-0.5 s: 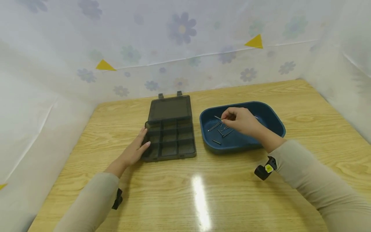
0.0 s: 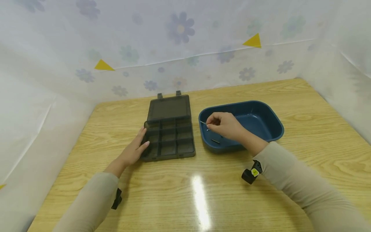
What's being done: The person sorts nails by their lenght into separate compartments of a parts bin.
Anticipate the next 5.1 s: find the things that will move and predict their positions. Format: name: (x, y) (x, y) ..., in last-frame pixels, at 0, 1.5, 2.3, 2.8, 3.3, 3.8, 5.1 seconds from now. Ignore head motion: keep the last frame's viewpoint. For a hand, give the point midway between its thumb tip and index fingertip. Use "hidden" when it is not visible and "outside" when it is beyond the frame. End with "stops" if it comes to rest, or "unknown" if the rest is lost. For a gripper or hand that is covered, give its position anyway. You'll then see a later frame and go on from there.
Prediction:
short metal nail: (203, 123) (177, 142) (177, 143) (181, 144) hidden hidden hidden
right hand: (208, 126) (182, 145) (182, 145) (186, 146) (183, 146) (179, 144) (200, 134)

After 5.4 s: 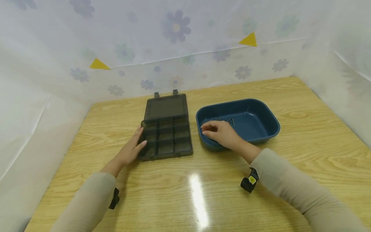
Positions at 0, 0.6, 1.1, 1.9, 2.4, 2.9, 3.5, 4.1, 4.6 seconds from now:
short metal nail: (213, 140) (213, 140) (213, 140) (214, 139) (214, 136) (213, 133) (203, 129) (190, 130) (184, 134)
right hand: (203, 131) (210, 135) (215, 139) (217, 138) (217, 137) (215, 134) (207, 129) (195, 130) (189, 134)

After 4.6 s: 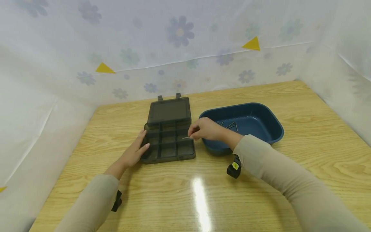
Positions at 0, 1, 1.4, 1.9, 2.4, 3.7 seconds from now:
short metal nail: (187, 137) (184, 145) (183, 146) (185, 150) (187, 153) (187, 153)
right hand: (191, 137) (186, 143) (184, 143) (184, 145) (183, 144) (191, 133)

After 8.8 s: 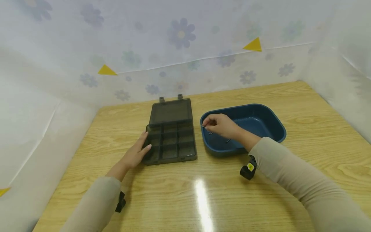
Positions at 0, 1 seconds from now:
short metal nail: (203, 126) (190, 138)
right hand: (206, 127) (192, 136)

